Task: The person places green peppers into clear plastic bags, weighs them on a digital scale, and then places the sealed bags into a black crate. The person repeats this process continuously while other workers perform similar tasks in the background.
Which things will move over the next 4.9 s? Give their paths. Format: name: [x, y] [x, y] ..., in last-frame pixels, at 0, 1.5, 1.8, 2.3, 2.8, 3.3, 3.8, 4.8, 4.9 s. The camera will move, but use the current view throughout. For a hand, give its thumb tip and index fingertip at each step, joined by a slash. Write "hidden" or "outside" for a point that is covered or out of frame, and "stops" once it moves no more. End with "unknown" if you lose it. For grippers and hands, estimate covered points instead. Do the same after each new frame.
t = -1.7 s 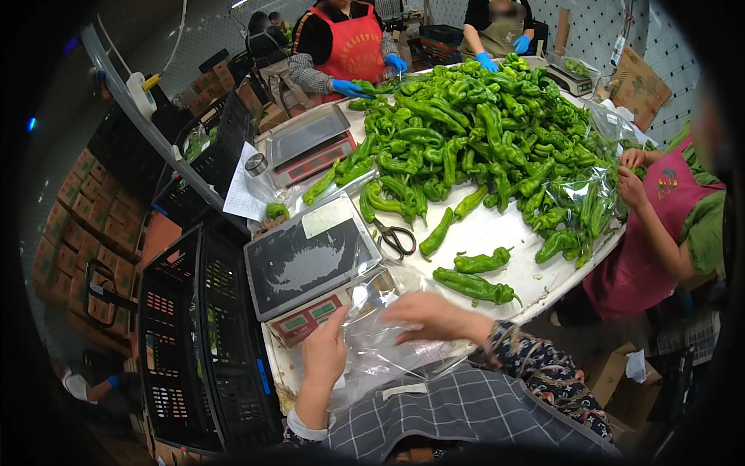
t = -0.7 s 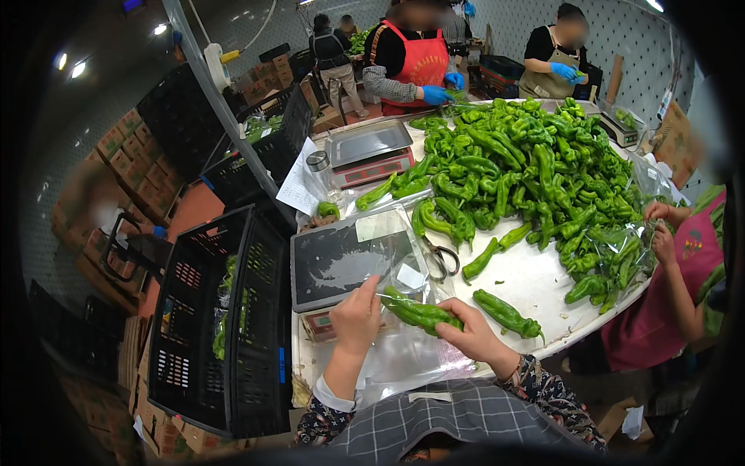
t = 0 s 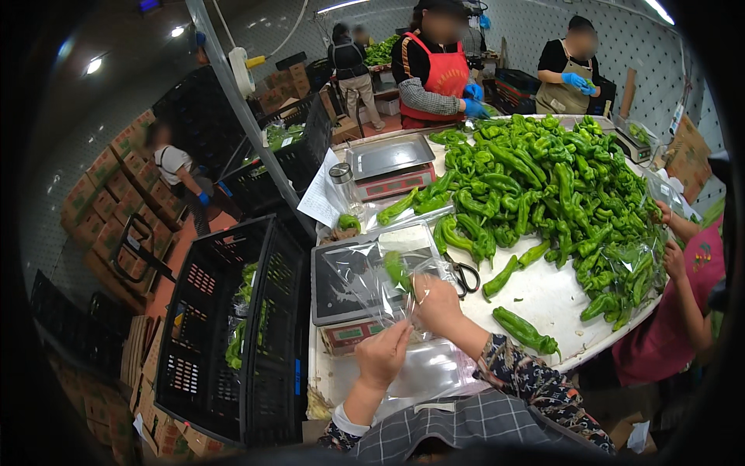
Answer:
clear plastic bag: [382, 280] [381, 276] [385, 272] [390, 280] [392, 279] [401, 273] [393, 282] [398, 283] [403, 282]
wrinkled green pepper: [398, 273] [384, 256] [390, 257] [397, 265] [398, 263] [403, 255] [405, 265] [410, 268] [409, 271]
long green pepper: [524, 331] [407, 308] [378, 281] [376, 272] [379, 271] [389, 271] stops
slender green pepper: [501, 277] [501, 277] [501, 277] [501, 277] [495, 267] [403, 276] [372, 286] [373, 278] [377, 277]
light green pepper: [533, 254] [533, 254] [533, 254] [533, 254] [533, 254] [533, 254] [533, 254] [397, 263] [412, 268]
left hand: [410, 329]/[405, 322] [387, 311]/[387, 302] [389, 309]/[389, 298] [394, 317]/[383, 298] [395, 313]/[393, 300] [397, 310]/[397, 298] [390, 314]/[389, 305] [379, 309]/[380, 302] [377, 307]/[380, 301]
right hand: [408, 298]/[412, 276] [402, 287]/[391, 292] [384, 290]/[385, 273] [440, 327]/[440, 326] [482, 286]/[488, 281] [415, 322]/[405, 298] [507, 259]/[514, 258] [458, 282]/[456, 276] [507, 252]/[507, 245]

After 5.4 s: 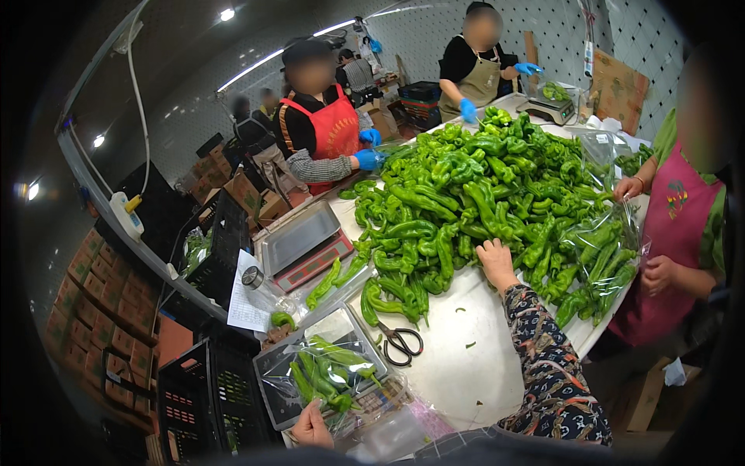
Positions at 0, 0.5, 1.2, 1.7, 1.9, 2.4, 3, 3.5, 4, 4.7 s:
thick green pepper: [487, 242] [374, 381] [374, 381] [374, 381] [374, 381] [374, 381] [374, 381] [374, 381] [399, 355] [377, 442]
small green pepper: hidden [479, 325] [500, 336] [500, 336] [500, 336] [500, 336] [500, 336] hidden hidden hidden
left hand: [312, 407]/[318, 401] [316, 412]/[319, 403] [378, 429]/[367, 403] [388, 434]/[390, 429] [388, 434]/[390, 430] [391, 434]/[391, 430] [381, 432]/[397, 425] [404, 431]/[398, 423] [352, 452]/[324, 436] [324, 429]/[324, 423]
right hand: [488, 262]/[479, 251] [465, 360]/[449, 338] [404, 412]/[379, 411] [399, 428]/[371, 425] [400, 427]/[372, 425] [404, 425]/[376, 427] [399, 427]/[379, 426] [401, 421]/[380, 422] [424, 361]/[428, 339] [435, 424]/[414, 411]

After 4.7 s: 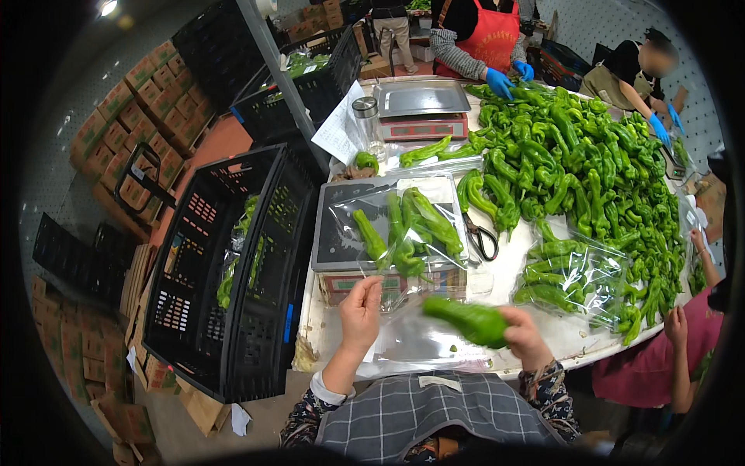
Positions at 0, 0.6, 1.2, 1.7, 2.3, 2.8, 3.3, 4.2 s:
thick green pepper: [468, 320] [393, 245] [405, 209] [397, 205] [400, 203] hidden hidden hidden
bumpy green pepper: hidden hidden [498, 196] [506, 293] [369, 220] [364, 221] [364, 221] [349, 227]
curved light green pepper: [480, 200] [480, 200] [480, 200] [480, 200] [480, 200] [485, 199] [468, 316] [373, 245]
left hand: [378, 287]/[379, 281] [388, 279]/[388, 272] [385, 286]/[383, 277] [393, 267]/[393, 257] [393, 282]/[392, 269] [400, 289]/[394, 268] [469, 346]/[463, 322] [394, 285]/[397, 271]
right hand: [502, 330]/[481, 309] [406, 279]/[408, 250] [492, 226]/[501, 196] [552, 334]/[520, 295] [466, 234]/[460, 225] [494, 209]/[497, 197] [483, 325]/[483, 283] [395, 278]/[395, 241]

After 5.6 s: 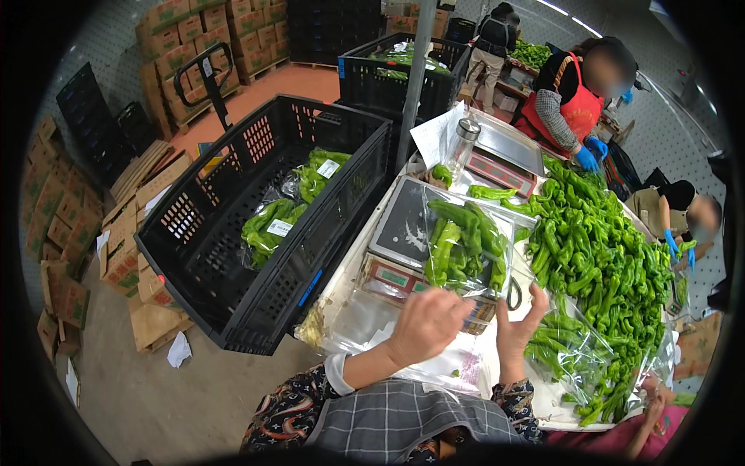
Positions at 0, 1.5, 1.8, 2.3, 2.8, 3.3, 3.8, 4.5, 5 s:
clear plastic bag: [466, 247] [482, 252] [482, 252] [476, 245] [472, 247] [472, 247] [467, 243] [460, 252] [462, 250]
bumpy green pepper: [451, 212] [471, 216] [469, 217] [464, 216] [457, 215] [457, 215] hidden hidden hidden
curved light green pepper: [442, 252] [460, 247] [461, 247] [459, 244] [453, 247] [453, 247] [441, 251] [429, 258] [432, 253]
large long green pepper: hidden [570, 283] [569, 284] [529, 316] [505, 316] [494, 327] [459, 239] [448, 237] [458, 241]
left hand: [457, 323]/[471, 301] [447, 280]/[446, 272] [448, 282]/[448, 273] [449, 274]/[448, 269] [466, 288]/[465, 277] [462, 345]/[442, 335] [447, 298]/[450, 286] [466, 344]/[468, 330] [417, 304]/[429, 284]
right hand: [501, 303]/[534, 284] [533, 338]/[546, 316] [531, 343]/[544, 320] [535, 366]/[521, 345] [525, 358]/[508, 341] [515, 359]/[500, 345] [457, 265]/[468, 250] [489, 314]/[521, 277] [509, 305]/[508, 297]

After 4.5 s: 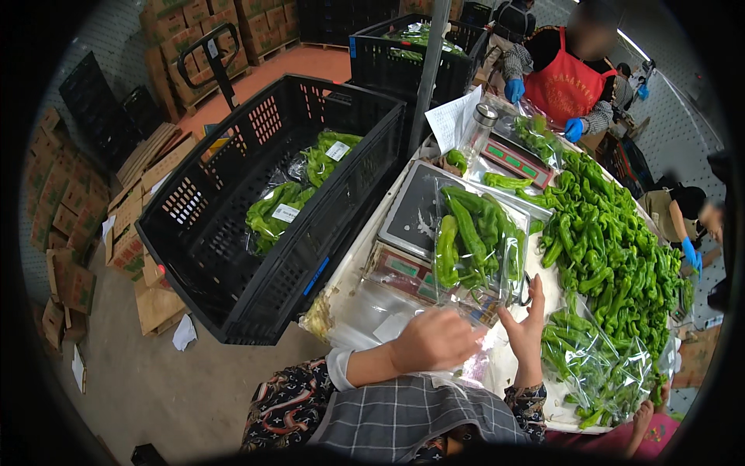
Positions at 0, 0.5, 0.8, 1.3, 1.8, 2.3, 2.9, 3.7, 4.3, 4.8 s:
clear plastic bag: [477, 245] [480, 244] [483, 247] [479, 248] [481, 245] [493, 240] [485, 245] [504, 305] [488, 233] [483, 232]
tapered green pepper: hidden hidden hidden [590, 264] [589, 253] [493, 238] hidden hidden hidden hidden
left hand: [478, 345]/[482, 331] [430, 298]/[444, 277] [437, 305]/[443, 281] [428, 305]/[434, 282] [434, 300]/[439, 282] [464, 292]/[469, 280] [400, 284]/[385, 241] [458, 209]/[472, 211] [445, 252]/[451, 243] [446, 280]/[456, 266]
right hand: [502, 312]/[538, 276] [522, 304]/[522, 295] [562, 266]/[571, 260] [588, 264]/[600, 259] [585, 269]/[580, 263] [470, 279]/[487, 256] [520, 325]/[555, 295] [602, 270]/[594, 277] [541, 268]/[543, 264] [460, 237]/[473, 224]

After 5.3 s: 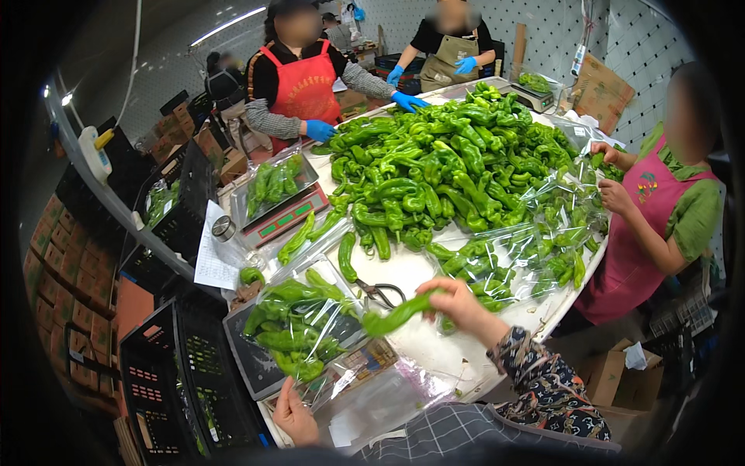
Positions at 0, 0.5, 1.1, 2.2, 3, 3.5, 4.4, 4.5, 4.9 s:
curled misshapen green pepper: hidden hidden [417, 238] [411, 263] [409, 275] [429, 279] [637, 357] [638, 368] hidden
left hand: [291, 391]/[289, 378] [283, 396]/[281, 384] [292, 400]/[291, 389] [287, 401]/[288, 391] [289, 401]/[290, 391] [289, 401]/[291, 391] [311, 355]/[310, 346] [286, 360]/[285, 350] [275, 386]/[273, 376]
right hand: [427, 300]/[415, 294] [435, 233]/[436, 228] [430, 232]/[427, 218] [426, 290]/[420, 262] [427, 305]/[423, 286] [443, 307]/[438, 298] [626, 364]/[635, 362] [632, 373]/[639, 373] [581, 268]/[582, 262]

